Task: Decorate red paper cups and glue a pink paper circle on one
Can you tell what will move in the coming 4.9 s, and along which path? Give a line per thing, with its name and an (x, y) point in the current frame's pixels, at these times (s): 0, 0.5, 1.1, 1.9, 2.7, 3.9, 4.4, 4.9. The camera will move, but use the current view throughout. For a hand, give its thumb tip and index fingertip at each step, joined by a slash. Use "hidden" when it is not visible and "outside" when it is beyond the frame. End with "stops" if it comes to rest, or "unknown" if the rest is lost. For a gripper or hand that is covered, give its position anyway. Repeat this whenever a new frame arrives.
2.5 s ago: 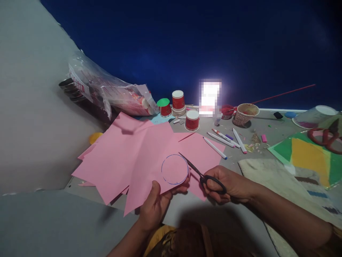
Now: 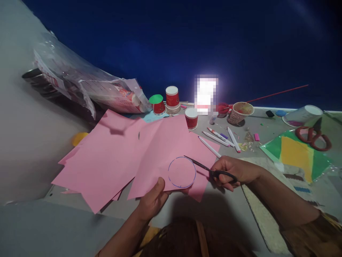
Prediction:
black scissors: (212, 171) (212, 173) (210, 176) (207, 178) (207, 177) (206, 180) (207, 181) (204, 180)
pink paper sheet: (163, 156) (163, 156) (164, 157) (165, 160) (164, 163) (165, 162) (165, 164) (169, 159)
pink paper circle: (182, 172) (180, 175) (179, 179) (178, 186) (176, 190) (175, 198) (174, 201) (171, 192)
left hand: (163, 179)/(179, 178) (163, 178)/(180, 187) unknown
right hand: (218, 180)/(221, 187) (216, 183)/(220, 189) (215, 186)/(218, 190) (213, 190)/(218, 193) (212, 189)/(219, 190) (212, 193)/(219, 191) (212, 195)/(218, 192) (208, 196)/(214, 193)

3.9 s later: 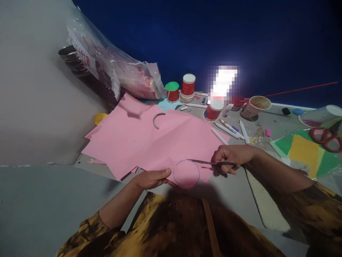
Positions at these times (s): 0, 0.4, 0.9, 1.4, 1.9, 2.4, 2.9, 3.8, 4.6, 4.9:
black scissors: (215, 163) (215, 165) (213, 163) (203, 165) (203, 170) (208, 163) (209, 162) (205, 174) (215, 176) (214, 170)
pink paper sheet: (179, 144) (181, 146) (184, 141) (186, 138) (201, 140) (201, 128) (200, 134) (199, 144) (203, 143) (207, 141)
pink paper circle: (186, 174) (187, 175) (185, 168) (176, 159) (179, 160) (187, 150) (180, 152) (170, 155) (172, 153) (179, 153)
left hand: (171, 169)/(180, 188) (174, 171)/(176, 195) (170, 159)/(176, 180) (177, 160)/(176, 154) (180, 158)/(177, 156) (188, 148)/(187, 145) unknown
right hand: (220, 174)/(225, 174) (220, 176)/(224, 175) (216, 175)/(220, 175) (201, 177)/(209, 176) (209, 191)/(206, 186) (214, 176)/(209, 180) (215, 174)/(210, 181) (207, 184)/(210, 197) (226, 188)/(223, 203) (220, 178)/(219, 194)

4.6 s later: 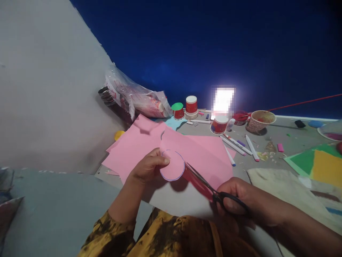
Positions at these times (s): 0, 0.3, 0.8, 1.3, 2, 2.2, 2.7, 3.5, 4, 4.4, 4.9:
black scissors: (214, 192) (213, 186) (213, 183) (212, 184) (212, 183) (211, 184) (211, 183) (210, 181) (211, 179) (212, 179) (210, 183)
pink paper sheet: (200, 157) (205, 155) (210, 157) (207, 156) (207, 154) (206, 155) (206, 154) (210, 151) (212, 151) (212, 152) (212, 156)
pink paper circle: (172, 166) (179, 166) (185, 166) (184, 168) (184, 169) (184, 169) (184, 168) (184, 162) (186, 162) (186, 163) (185, 166)
left hand: (172, 163)/(173, 164) (179, 164)/(180, 165) (184, 165)/(187, 165) (183, 167)/(187, 167) (183, 168)/(187, 165) (182, 167)/(188, 165) (182, 167)/(186, 165) (187, 151)/(187, 152) (190, 150)/(190, 149) (191, 149)/(191, 155) (184, 140)/(179, 151)
right hand: (220, 203)/(225, 224) (216, 193)/(220, 213) (214, 190)/(219, 208) (214, 194)/(219, 207) (214, 193)/(220, 208) (213, 196)/(220, 208) (213, 198)/(219, 207) (210, 193)/(217, 201) (210, 189)/(215, 198) (209, 189)/(217, 197) (206, 195)/(214, 200)

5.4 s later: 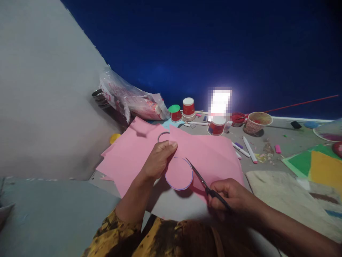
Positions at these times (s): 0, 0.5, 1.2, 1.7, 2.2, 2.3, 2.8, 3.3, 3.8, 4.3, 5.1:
black scissors: (207, 189) (208, 190) (209, 192) (210, 191) (210, 191) (210, 190) (211, 190) (212, 190) (211, 191) (212, 191) (212, 180)
pink paper sheet: (206, 161) (206, 164) (209, 167) (210, 170) (208, 172) (208, 172) (209, 173) (210, 173) (211, 173) (211, 173) (216, 166)
pink paper circle: (178, 173) (177, 175) (175, 175) (176, 176) (177, 176) (177, 177) (178, 177) (179, 178) (179, 178) (178, 179) (191, 166)
left hand: (182, 143)/(178, 154) (183, 145)/(173, 157) (187, 148)/(171, 155) (190, 147)/(172, 155) (191, 148)/(172, 156) (192, 150)/(173, 156) (194, 152)/(176, 158) (198, 154)/(178, 159) (198, 156)/(180, 160) (200, 160)/(181, 162) (198, 167)/(196, 166)
right hand: (205, 205)/(214, 209) (207, 207)/(216, 210) (205, 206)/(215, 209) (205, 205)/(218, 208) (205, 205)/(219, 207) (205, 203)/(218, 207) (206, 204)/(221, 205) (207, 203)/(223, 205) (207, 204)/(224, 206) (207, 205)/(224, 207) (211, 187)/(216, 197)

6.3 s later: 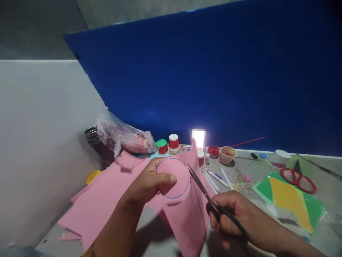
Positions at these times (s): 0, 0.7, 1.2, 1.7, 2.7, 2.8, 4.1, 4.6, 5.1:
black scissors: (210, 202) (209, 191) (208, 189) (208, 191) (208, 192) (208, 193) (207, 197) (206, 199) (205, 200)
pink paper circle: (173, 178) (184, 174) (184, 173) (184, 173) (184, 172) (184, 171) (179, 176) (178, 178) (177, 180)
left hand: (178, 178)/(179, 168) (189, 176)/(188, 170) (187, 174)/(187, 162) (188, 177)/(185, 175) (190, 161)/(188, 167) (190, 159)/(187, 167) (187, 162)/(182, 173) (186, 166)/(180, 176) (187, 169)/(179, 180)
right hand: (210, 224)/(216, 231) (215, 202)/(207, 213) (207, 201)/(207, 211) (203, 204)/(209, 213) (204, 209)/(210, 214) (204, 210)/(210, 216) (201, 215)/(210, 221) (205, 215)/(211, 223) (203, 218)/(210, 224)

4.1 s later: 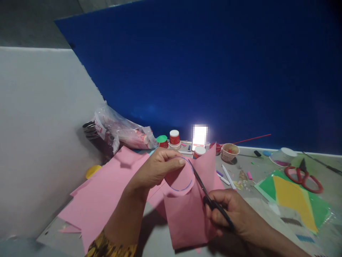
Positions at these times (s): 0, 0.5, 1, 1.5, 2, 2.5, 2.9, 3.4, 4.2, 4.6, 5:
black scissors: (208, 197) (207, 198) (206, 200) (205, 200) (205, 201) (207, 198) (211, 178) (215, 171) (202, 182) (199, 186) (200, 187)
pink paper sheet: (190, 206) (191, 208) (192, 209) (191, 209) (192, 210) stops
pink paper circle: (179, 174) (178, 176) (177, 178) (176, 180) (175, 183) (172, 179) (175, 165) (200, 176) (189, 176) (181, 179) (181, 179)
left hand: (187, 160)/(182, 171) (187, 164)/(180, 174) (187, 167)/(180, 178) (187, 169)/(180, 178) (187, 173)/(175, 182) (185, 167)/(173, 180) (178, 153)/(178, 159) (186, 164)/(196, 176) (188, 170)/(187, 176) (183, 171)/(180, 176) (184, 172)/(179, 176)
right hand: (202, 217)/(211, 221) (206, 217)/(212, 224) (204, 219)/(211, 225) (205, 219)/(211, 226) (205, 223)/(213, 224) (203, 216)/(215, 219) (204, 192)/(202, 188) (202, 180)/(205, 177) (194, 193)/(199, 195) (198, 194)/(201, 205) (198, 196)/(202, 206)

